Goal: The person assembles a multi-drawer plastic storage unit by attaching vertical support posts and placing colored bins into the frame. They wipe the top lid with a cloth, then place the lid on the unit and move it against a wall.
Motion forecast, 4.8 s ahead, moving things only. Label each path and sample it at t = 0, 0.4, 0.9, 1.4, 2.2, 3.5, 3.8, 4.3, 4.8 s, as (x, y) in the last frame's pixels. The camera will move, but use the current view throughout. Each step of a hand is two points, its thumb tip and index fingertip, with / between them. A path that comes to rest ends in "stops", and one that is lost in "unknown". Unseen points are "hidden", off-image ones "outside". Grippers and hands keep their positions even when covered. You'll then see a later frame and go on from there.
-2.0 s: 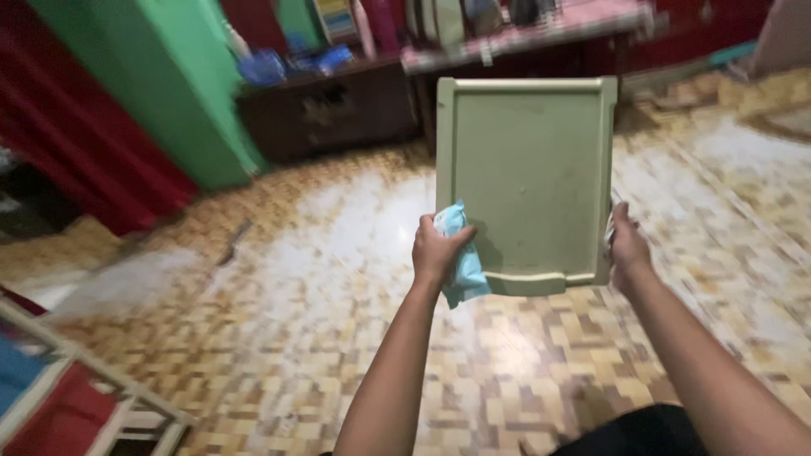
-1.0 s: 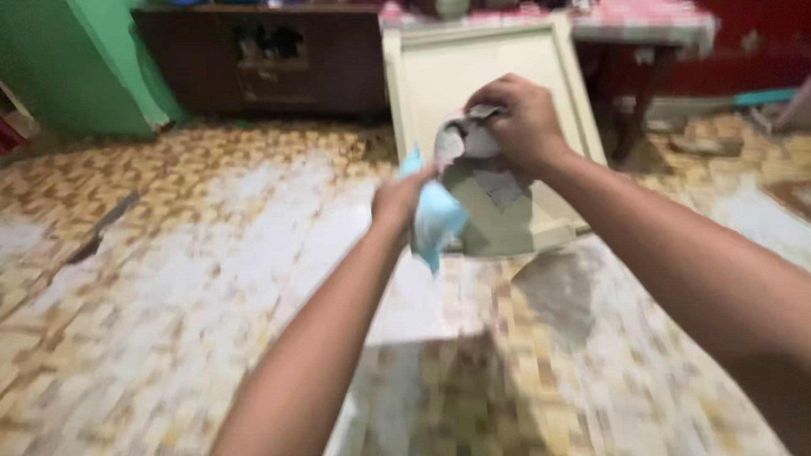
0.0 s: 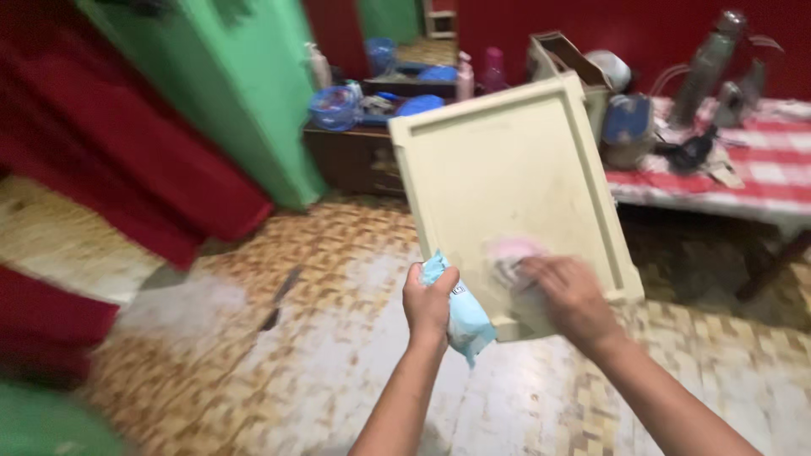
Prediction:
cream plastic lid: (513, 206) (376, 229) (263, 259) (218, 323) (57, 337) outside (49, 323) (155, 360) (66, 377)
pink and white cloth: (514, 263) hidden hidden hidden outside (74, 314) (165, 329) (291, 346) (185, 303)
light blue wipes packet: (461, 313) hidden outside hidden hidden hidden hidden hidden hidden
left hand: (453, 272)/(445, 271) (292, 311)/(286, 308) (46, 439)/(75, 427) (150, 424)/(154, 408) outside outside (22, 416)/(1, 414) outside/(59, 446) outside
right hand: (541, 286)/(525, 266) (435, 232)/(444, 235) (298, 260)/(312, 248) (271, 293)/(289, 295) outside (125, 362)/(88, 369) (165, 284)/(170, 278) (251, 337)/(278, 340) (175, 272)/(184, 264)

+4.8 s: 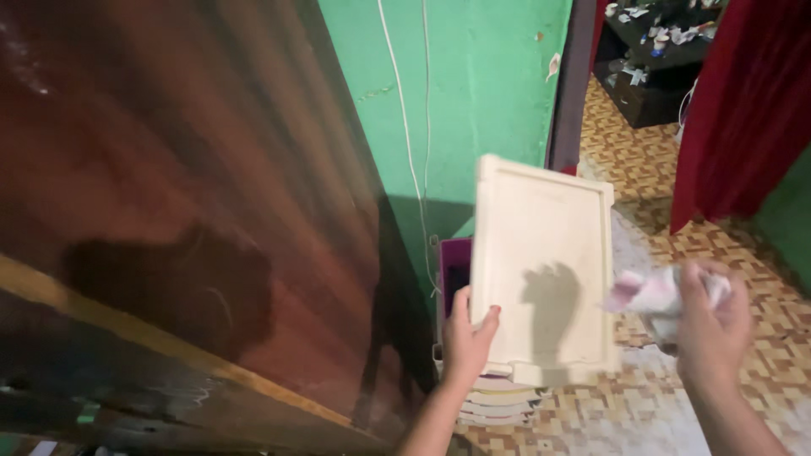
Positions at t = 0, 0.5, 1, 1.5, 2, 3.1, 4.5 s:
cream plastic lid: (542, 270) (583, 227) (543, 220) (543, 259) (535, 262) (520, 240) (540, 276)
pink and white cloth: (661, 298) (645, 245) (641, 264) (555, 194) (566, 184) (661, 347) (638, 369)
left hand: (498, 309)/(482, 292) (542, 309)/(546, 293) (427, 247)/(442, 238) (448, 258)/(457, 245) (431, 270)/(445, 258) (528, 311)/(532, 295) (487, 342)/(473, 339)
right hand: (687, 273)/(689, 268) (680, 181)/(683, 171) (664, 203)/(655, 206) (520, 219)/(517, 198) (537, 212)/(551, 189) (660, 301)/(644, 292) (634, 329)/(625, 324)

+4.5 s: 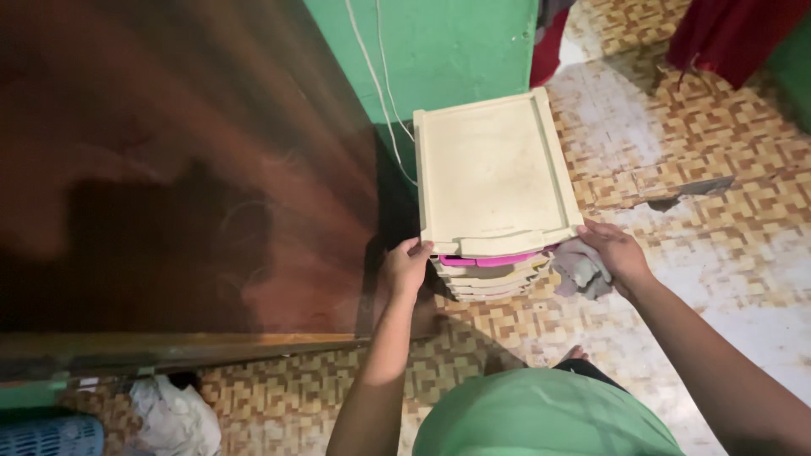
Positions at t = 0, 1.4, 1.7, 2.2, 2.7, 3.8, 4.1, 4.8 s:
cream plastic lid: (492, 174) (489, 174) (488, 178) (485, 177) (484, 177) (495, 167) (491, 165) (477, 165)
pink and white cloth: (580, 269) (593, 266) (591, 268) (585, 271) (580, 269) (591, 246) (591, 243) (582, 235)
plastic storage unit with colored drawers: (490, 270) (490, 270) (490, 270) (490, 270) (490, 270) (514, 259) (516, 257) (500, 248)
left hand: (431, 245)/(419, 242) (430, 254)/(425, 255) (429, 255)/(426, 250) (426, 246)/(423, 250) (431, 245)/(427, 253) (446, 233)/(428, 240) (442, 230)/(428, 233) (432, 222)/(425, 228)
right hand: (582, 229)/(578, 224) (582, 236)/(583, 226) (580, 237)/(582, 227) (581, 236)/(576, 227) (581, 228)/(578, 223) (573, 220)/(584, 211) (567, 217)/(576, 204) (553, 193)/(554, 195)

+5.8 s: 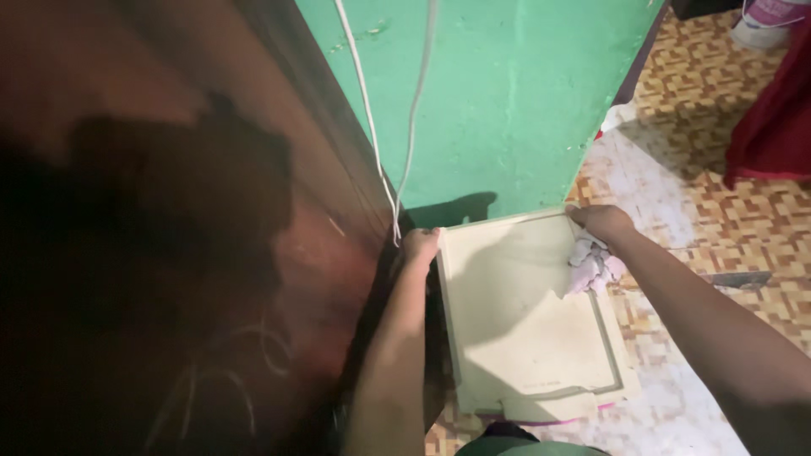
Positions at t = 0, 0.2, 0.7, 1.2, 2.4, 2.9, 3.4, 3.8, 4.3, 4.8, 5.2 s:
cream plastic lid: (526, 310) (526, 309) (520, 308) (518, 306) (520, 313) (513, 302) (488, 255) (477, 245) (458, 244) (453, 234) (450, 229)
pink and white cloth: (592, 263) (589, 259) (589, 263) (585, 260) (583, 263) (577, 281) (561, 264) (548, 262) (534, 259) (540, 263) (513, 222)
plastic storage unit with colored drawers: (539, 415) (539, 415) (539, 415) (539, 415) (539, 415) (539, 415) (499, 343) (499, 339) (484, 342) (482, 333) (466, 325)
left hand: (441, 232)/(431, 239) (442, 231)/(433, 241) (438, 230)/(430, 233) (438, 228)/(429, 230) (435, 238)/(428, 241) (445, 233)/(416, 229) (434, 243)/(415, 237) (424, 243)/(407, 239) (414, 241)/(397, 236) (448, 249)/(432, 225) (407, 270)/(394, 250)
right hand: (569, 211)/(578, 217) (568, 210)/(581, 216) (567, 211)/(579, 213) (564, 211)/(576, 210) (559, 221)/(570, 212) (556, 227)/(572, 221) (545, 258)/(560, 258) (532, 244)/(550, 240) (523, 250)/(542, 243) (525, 241)/(544, 219) (500, 245)/(522, 206)

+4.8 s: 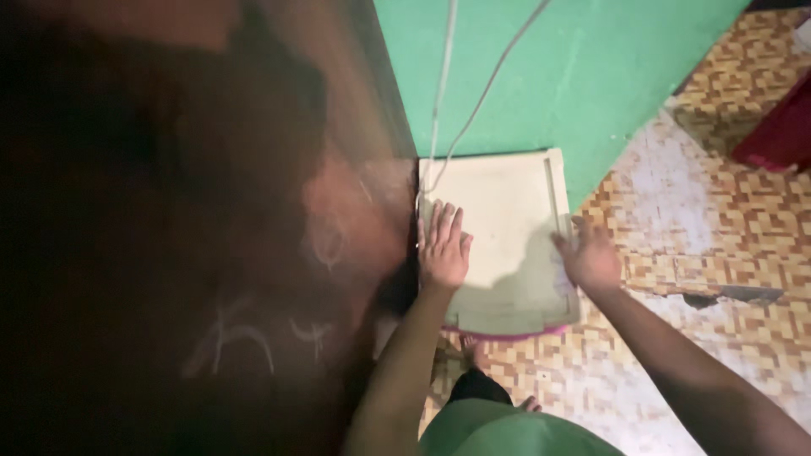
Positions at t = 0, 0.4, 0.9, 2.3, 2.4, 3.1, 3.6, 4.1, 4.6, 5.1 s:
cream plastic lid: (497, 241) (488, 209) stops
pink and white cloth: (566, 263) (547, 218) (489, 278) (550, 270) (529, 267) (580, 317) (479, 348) (466, 327) (453, 307) (534, 308)
plastic storage unit with colored drawers: (501, 334) (485, 318) stops
left hand: (471, 237)/(458, 209) (425, 254)/(413, 230) (427, 244)/(420, 232) (454, 230)/(458, 213) (452, 232)/(459, 217) (437, 230)/(441, 222) (436, 230)/(440, 223) (437, 234)/(437, 228) (436, 235)/(434, 231) (416, 241)/(415, 236)
right hand: (555, 238)/(579, 217) (529, 241)/(559, 201) (467, 315)/(451, 292) (563, 282)/(557, 268) (537, 288)/(532, 272) (581, 322)/(588, 314) (494, 353)/(506, 336) (434, 348)/(454, 321) (444, 341)/(444, 308) (549, 307)/(543, 294)

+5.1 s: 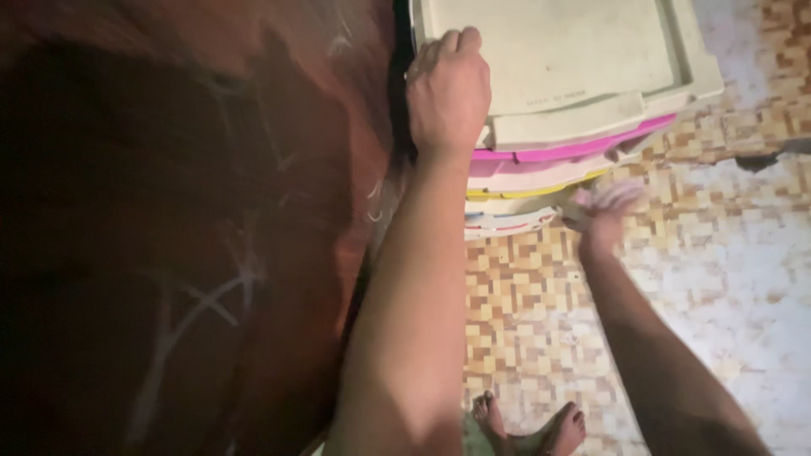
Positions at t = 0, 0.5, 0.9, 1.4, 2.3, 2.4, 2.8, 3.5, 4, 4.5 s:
pink and white cloth: (606, 200) (571, 242) (498, 182) (550, 153) (497, 195) (472, 207) (488, 191) (478, 210) (558, 232) (634, 113)
left hand: (470, 59)/(469, 49) (469, 37)/(463, 7) (464, 162)/(444, 145) (443, 162)/(435, 140) (463, 175)/(440, 161) (458, 175)/(437, 158) (448, 172)/(431, 149) (448, 173)/(431, 160) (453, 167)/(440, 161) (465, 182)/(433, 151)
right hand: (629, 195)/(617, 184) (567, 252)/(588, 233) (496, 212)/(479, 184) (534, 178)/(558, 149) (479, 218)/(486, 190) (464, 217)/(467, 193) (510, 206)/(498, 193) (450, 211)/(456, 199) (566, 224)/(567, 211) (624, 143)/(630, 105)

